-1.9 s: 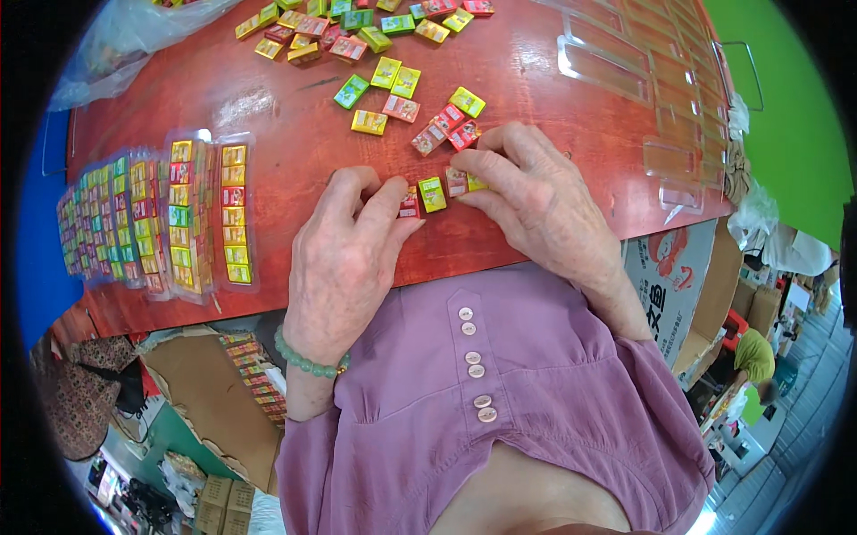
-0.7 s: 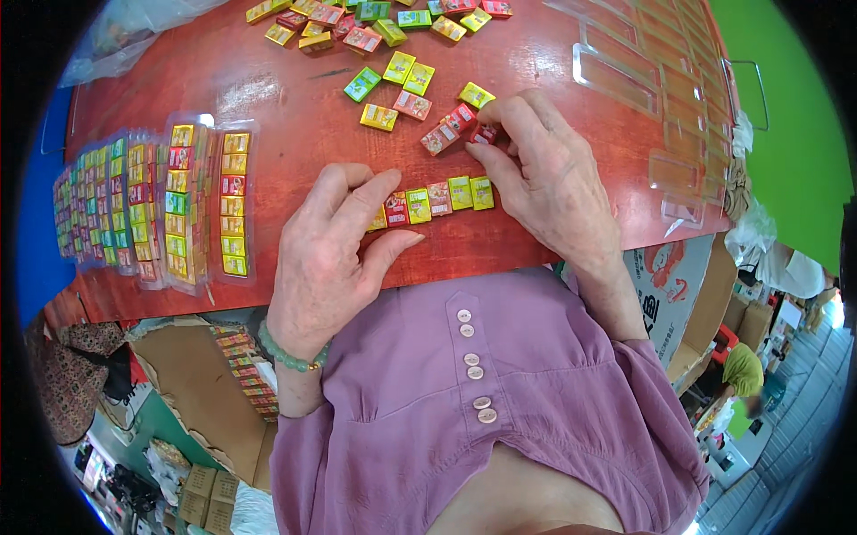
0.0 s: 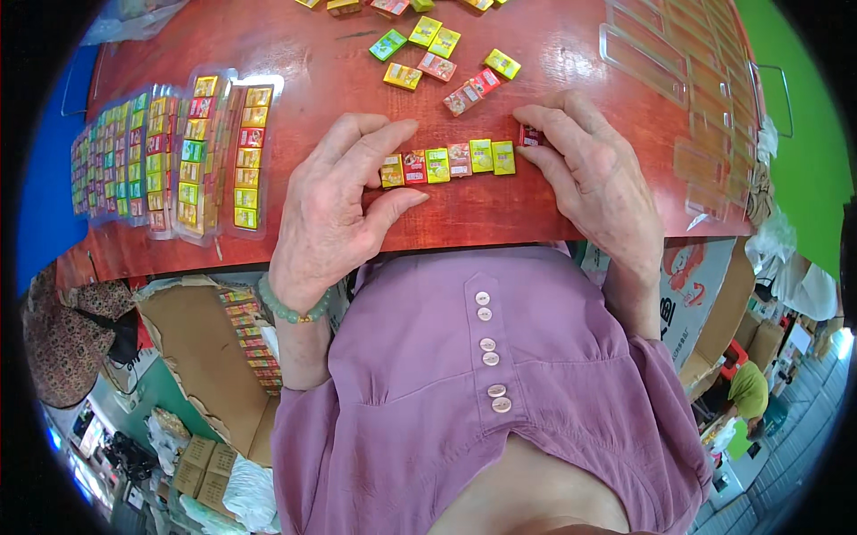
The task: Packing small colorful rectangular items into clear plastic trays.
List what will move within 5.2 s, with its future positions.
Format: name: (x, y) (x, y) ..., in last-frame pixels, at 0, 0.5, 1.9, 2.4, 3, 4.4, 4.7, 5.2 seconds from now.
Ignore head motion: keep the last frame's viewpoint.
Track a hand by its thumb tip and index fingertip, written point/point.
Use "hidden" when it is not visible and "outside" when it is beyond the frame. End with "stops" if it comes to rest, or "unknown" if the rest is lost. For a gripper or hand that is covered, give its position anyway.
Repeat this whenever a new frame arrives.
row of yellow and red small boxes: (447, 163) (460, 160) (660, 73) (645, 67) (641, 67) (526, 171) (408, 171) (253, 154)
clear plastic tray: (643, 64) (643, 64) (643, 64) (633, 69) (633, 69) (525, 172) (412, 170) (259, 152)
small red box: (530, 135) (518, 153) hidden hidden hidden hidden hidden hidden
left hand: (408, 198)/(412, 125) (427, 194)/(427, 137) (642, 74)/(631, 56) (618, 76)/(620, 44) (600, 110)/(610, 54) (484, 215)/(504, 160) (396, 225)/(393, 189) (288, 196)/(262, 179)
right hand: (529, 148)/(521, 115) (523, 166)/(509, 131) (651, 88)/(657, 62) (641, 83)/(649, 54) (617, 130)/(647, 73) (506, 279)/(511, 182) (455, 290)/(421, 194) (443, 279)/(411, 176)

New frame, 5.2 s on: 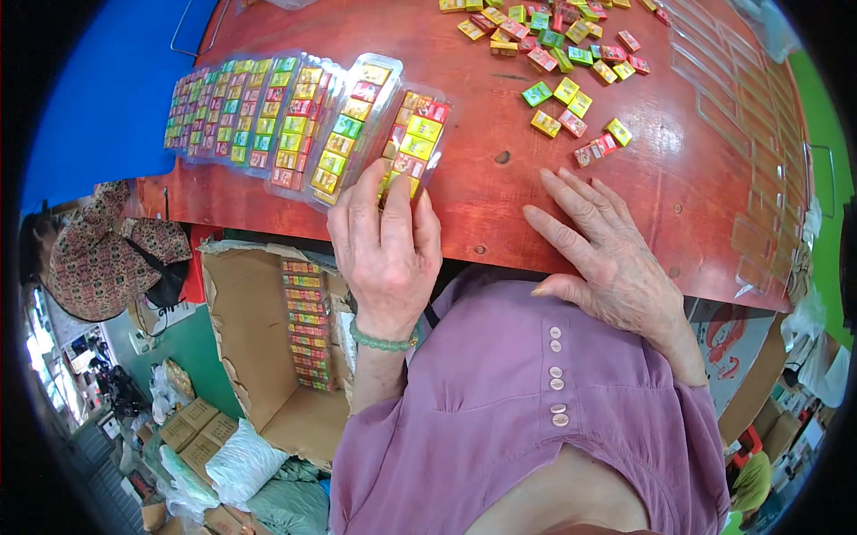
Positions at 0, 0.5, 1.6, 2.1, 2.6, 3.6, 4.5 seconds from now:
row of green, yellow and pink small boxes: hidden hidden (593, 153) (603, 174) stops
left hand: (420, 196)/(405, 174) (416, 187)/(403, 155) (559, 177)/(578, 141) (554, 184)/(569, 139) (564, 184)/(592, 142) (565, 208)/(578, 173) (583, 199)/(591, 159)
right hand: (536, 301)/(530, 208) (549, 296)/(551, 218) (606, 188)/(614, 152) (641, 190)/(655, 156) (646, 197)/(655, 169) (625, 218)/(632, 180) (622, 194)/(625, 162)

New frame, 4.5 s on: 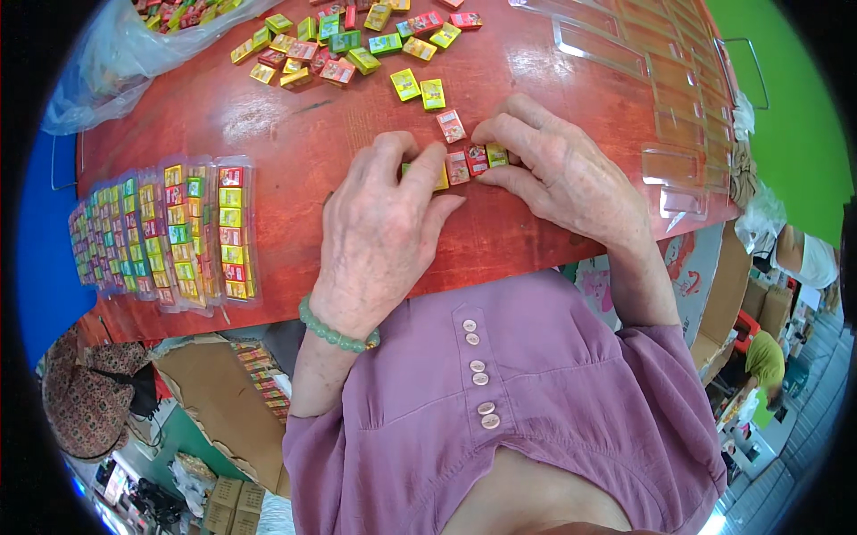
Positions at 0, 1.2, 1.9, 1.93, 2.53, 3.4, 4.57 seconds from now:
row of green, yellow and pink small boxes: (458, 167) (455, 169) (473, 162) (474, 161) (522, 117) (597, 47) (495, 113)
clear plastic tray: (601, 48) (601, 48) (601, 48) (601, 48) (601, 48) (601, 48) (495, 115)
left hand: (443, 198)/(433, 154) (449, 189)/(440, 153) (451, 189)/(446, 144) (449, 189)/(444, 145) (488, 132)/(489, 97) (569, 52)/(561, 26) (465, 172)/(451, 114)
right hand: (488, 174)/(480, 138) (440, 100)/(433, 64) (514, 172)/(506, 132) (510, 174)/(502, 132) (528, 136)/(535, 103) (603, 61)/(607, 36) (545, 155)/(544, 106)

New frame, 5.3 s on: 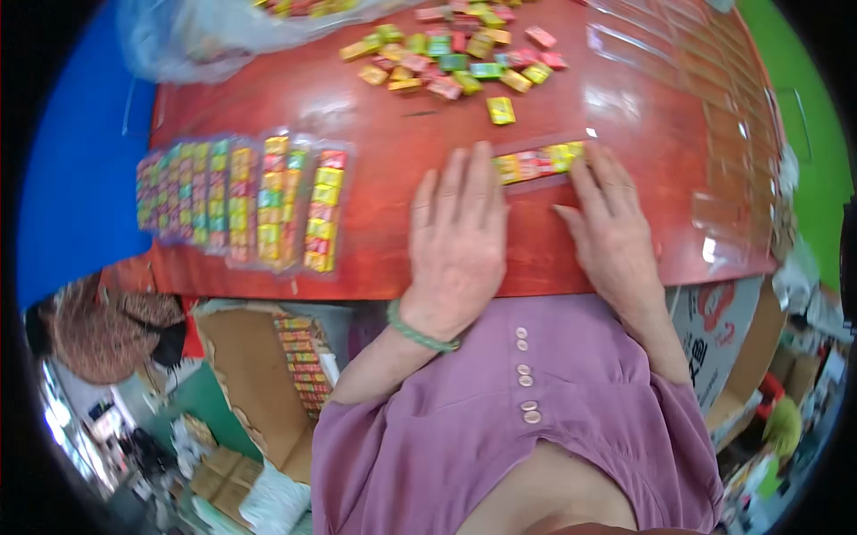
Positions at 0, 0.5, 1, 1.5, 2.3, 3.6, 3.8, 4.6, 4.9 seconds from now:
row of green, yellow and pink small boxes: (530, 165) (446, 213) (392, 223) (388, 235) stops
clear plastic tray: (532, 166) (446, 213) (394, 223) (388, 235) stops
row of green, yellow and red small boxes: hidden hidden hidden (544, 161) (542, 175) (532, 193) (532, 184) (538, 183) (541, 183)
small green box: hidden (486, 74) (515, 109) (543, 148) (544, 150) (544, 150) (544, 150) (544, 150) (542, 143)
left hand: (493, 213)/(490, 167) (448, 244)/(433, 205) (403, 248)/(374, 215) (509, 221)/(509, 172) (517, 234)/(499, 183) (505, 222)/(507, 192) (509, 209)/(507, 174) (534, 202)/(532, 168) (534, 203)/(534, 169)
right hand: (570, 206)/(579, 158) (496, 256)/(464, 212) (490, 143)/(478, 96) (594, 156)/(584, 125) (570, 182)/(588, 140) (562, 220)/(554, 189) (561, 198)/(551, 169) (567, 199)/(554, 162) (549, 151)/(539, 128)

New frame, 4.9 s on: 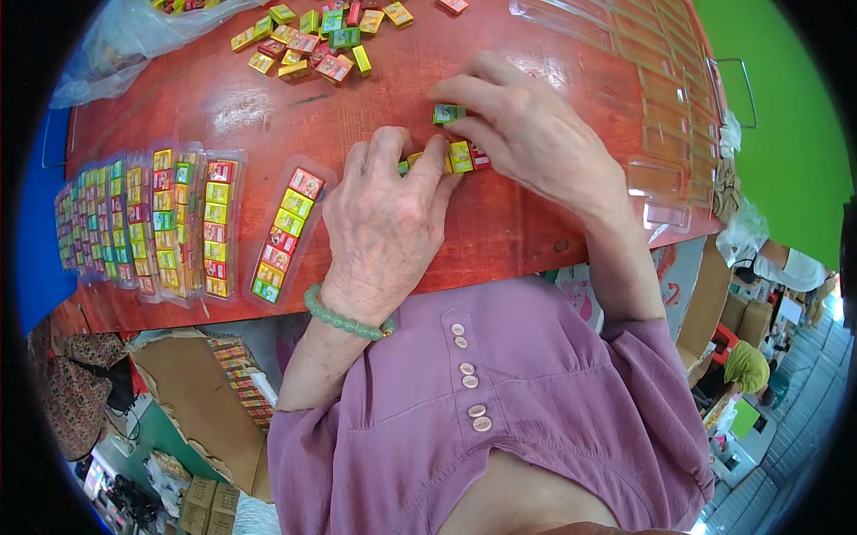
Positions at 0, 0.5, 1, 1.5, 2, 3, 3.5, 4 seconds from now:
row of green, yellow and red small boxes: (449, 158) (445, 158) (441, 160) (427, 173) (420, 178) (443, 165) stops
small green box: (447, 114) (502, 131) (507, 136) (439, 170) (417, 178) (436, 168) stops
left hand: (443, 180)/(440, 143) (445, 178)/(439, 142) (434, 184)/(427, 140) (410, 192)/(401, 154) (399, 203)/(398, 159) (420, 195)/(418, 154) (418, 199)/(414, 147) (426, 194)/(420, 155)
right hand: (456, 122)/(444, 98) (503, 143)/(497, 119) (515, 150)/(495, 112) (453, 189)/(440, 151) (431, 193)/(419, 155) (474, 182)/(453, 134) (470, 179)/(457, 146) (466, 176)/(456, 145)

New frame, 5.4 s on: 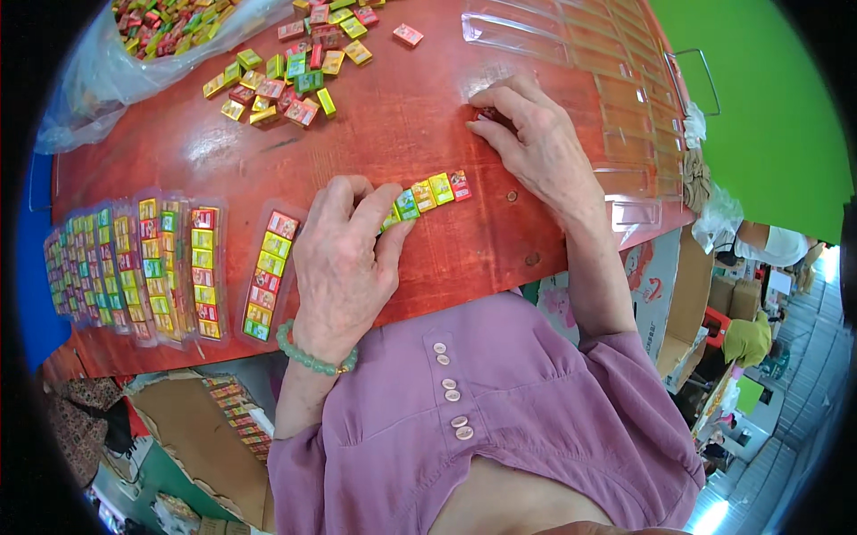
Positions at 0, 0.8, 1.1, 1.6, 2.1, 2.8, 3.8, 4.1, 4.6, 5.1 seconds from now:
row of green, yellow and red small boxes: (418, 199) (414, 197) (406, 207) (420, 196) (416, 198) (415, 197) (515, 47) (505, 40) (505, 41) (505, 61)
clear plastic tray: (517, 39) (517, 39) (517, 39) (517, 39) (517, 39) (517, 39) (517, 39) (517, 39) (513, 41) (512, 63)
small green box: (407, 205) (406, 200) (398, 208) (404, 213) (401, 210) (397, 206) (499, 45) (495, 42) (489, 39) (490, 61)
small red box: (485, 115) (439, 181) (416, 205) (459, 178) (433, 196) (433, 193) hidden hidden (520, 43) (520, 62)
left hand: (400, 225)/(392, 191) (401, 222)/(395, 186) (389, 224)/(385, 189) (407, 228)/(400, 176) (407, 215)/(398, 183) (399, 232)/(384, 176) (494, 53)/(500, 34) (494, 48)/(489, 31) (483, 72)/(479, 31) (479, 100)/(474, 47)
right hand: (477, 123)/(478, 100) (442, 195)/(432, 164) (422, 216)/(406, 194) (462, 194)/(452, 159) (437, 211)/(419, 181) (443, 220)/(422, 159) (521, 58)/(521, 34) (514, 48)/(513, 26) (521, 80)/(529, 46) (518, 114)/(536, 64)

